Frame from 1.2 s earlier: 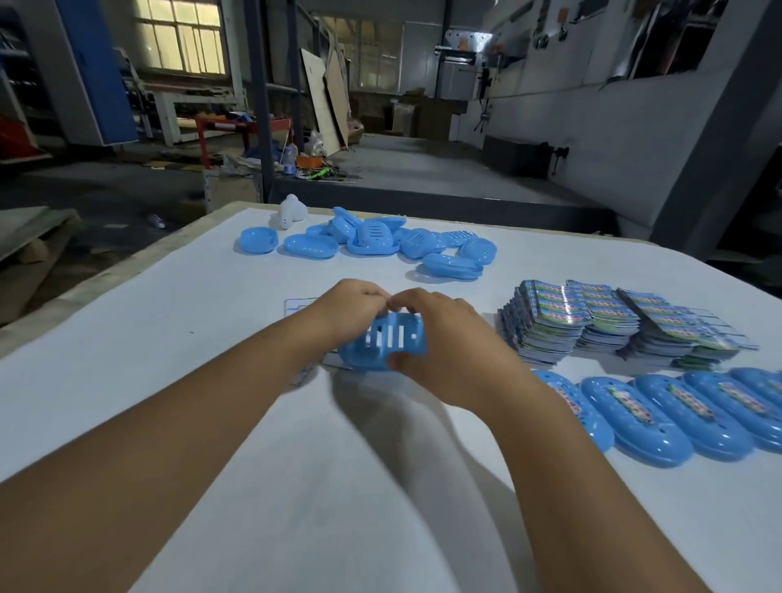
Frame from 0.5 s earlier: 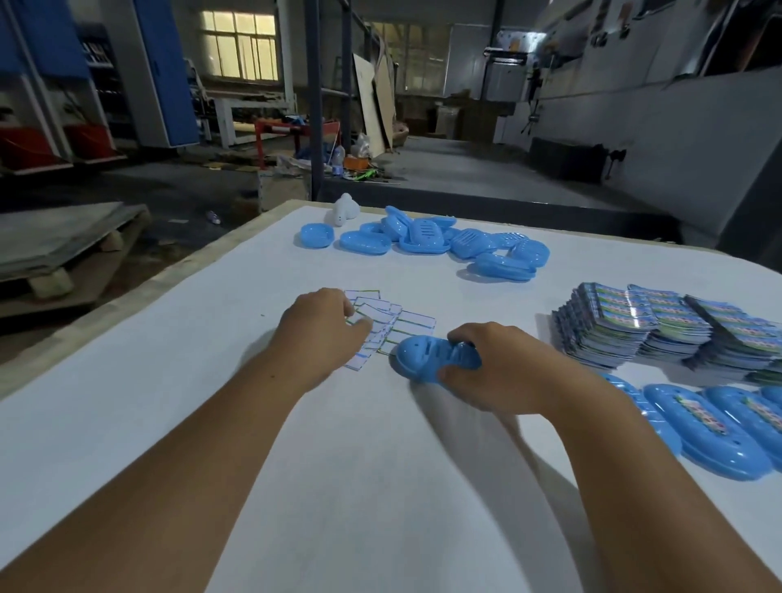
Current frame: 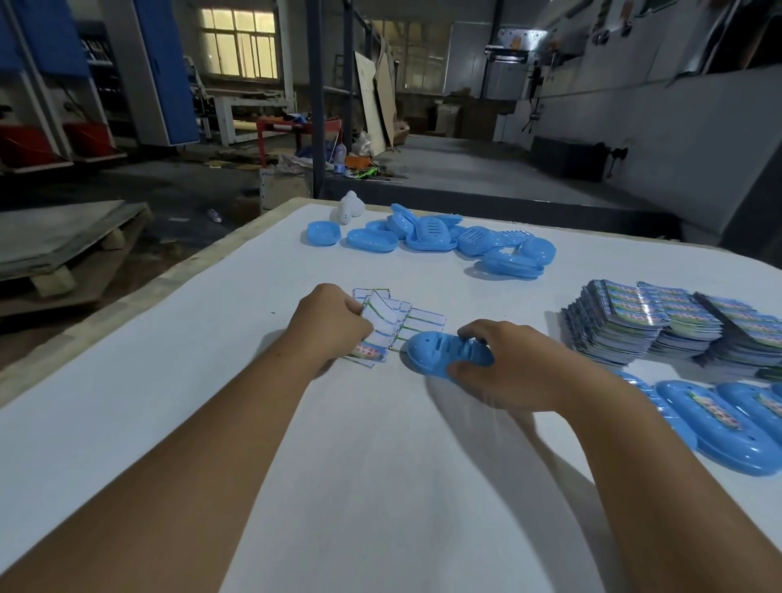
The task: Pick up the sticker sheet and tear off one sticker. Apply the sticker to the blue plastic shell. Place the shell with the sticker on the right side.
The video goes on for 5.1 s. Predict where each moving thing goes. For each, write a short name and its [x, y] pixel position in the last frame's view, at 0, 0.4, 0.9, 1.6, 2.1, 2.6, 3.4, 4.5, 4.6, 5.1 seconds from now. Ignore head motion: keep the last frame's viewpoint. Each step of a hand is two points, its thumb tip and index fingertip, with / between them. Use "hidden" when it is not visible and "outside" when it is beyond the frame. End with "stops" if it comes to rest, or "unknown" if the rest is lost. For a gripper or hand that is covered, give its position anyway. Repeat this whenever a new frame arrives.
white sticker sheet: [379, 328] [425, 292] [450, 289] [438, 286] [438, 291] [443, 291] [412, 301] hidden hidden hidden
small colorful sticker: [368, 352] [422, 327] [446, 320] hidden hidden hidden [449, 323] hidden hidden [450, 309]
left hand: [367, 332]/[363, 327] [416, 290]/[413, 288] [428, 313]/[426, 293] [437, 316]/[428, 292] [440, 321]/[428, 305] [440, 325]/[433, 315] [383, 297]/[390, 306] [446, 315]/[459, 326] [444, 308]/[450, 319] [437, 292]/[434, 305]
right hand: [453, 362]/[457, 331] [437, 320]/[439, 307] [465, 311]/[453, 304] [436, 313]/[447, 334] [446, 320]/[453, 341] [448, 325]/[460, 344] [478, 324]/[481, 347] [458, 317]/[469, 336] [454, 313]/[458, 335] [466, 305]/[468, 329]

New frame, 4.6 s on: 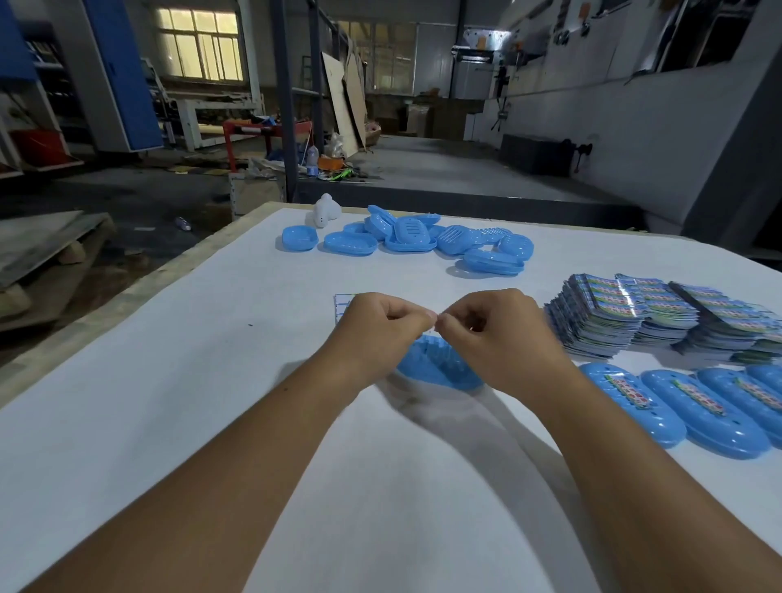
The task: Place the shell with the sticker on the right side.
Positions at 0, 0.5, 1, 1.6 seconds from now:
small colorful sticker: hidden [437, 312] [438, 344] hidden
left hand: [431, 311]/[437, 322] [423, 295]/[420, 309] [431, 340]/[431, 346] [433, 341]/[416, 348]
right hand: [441, 316]/[446, 338] [452, 307]/[456, 332] [447, 341]/[474, 363] [445, 343]/[474, 358]

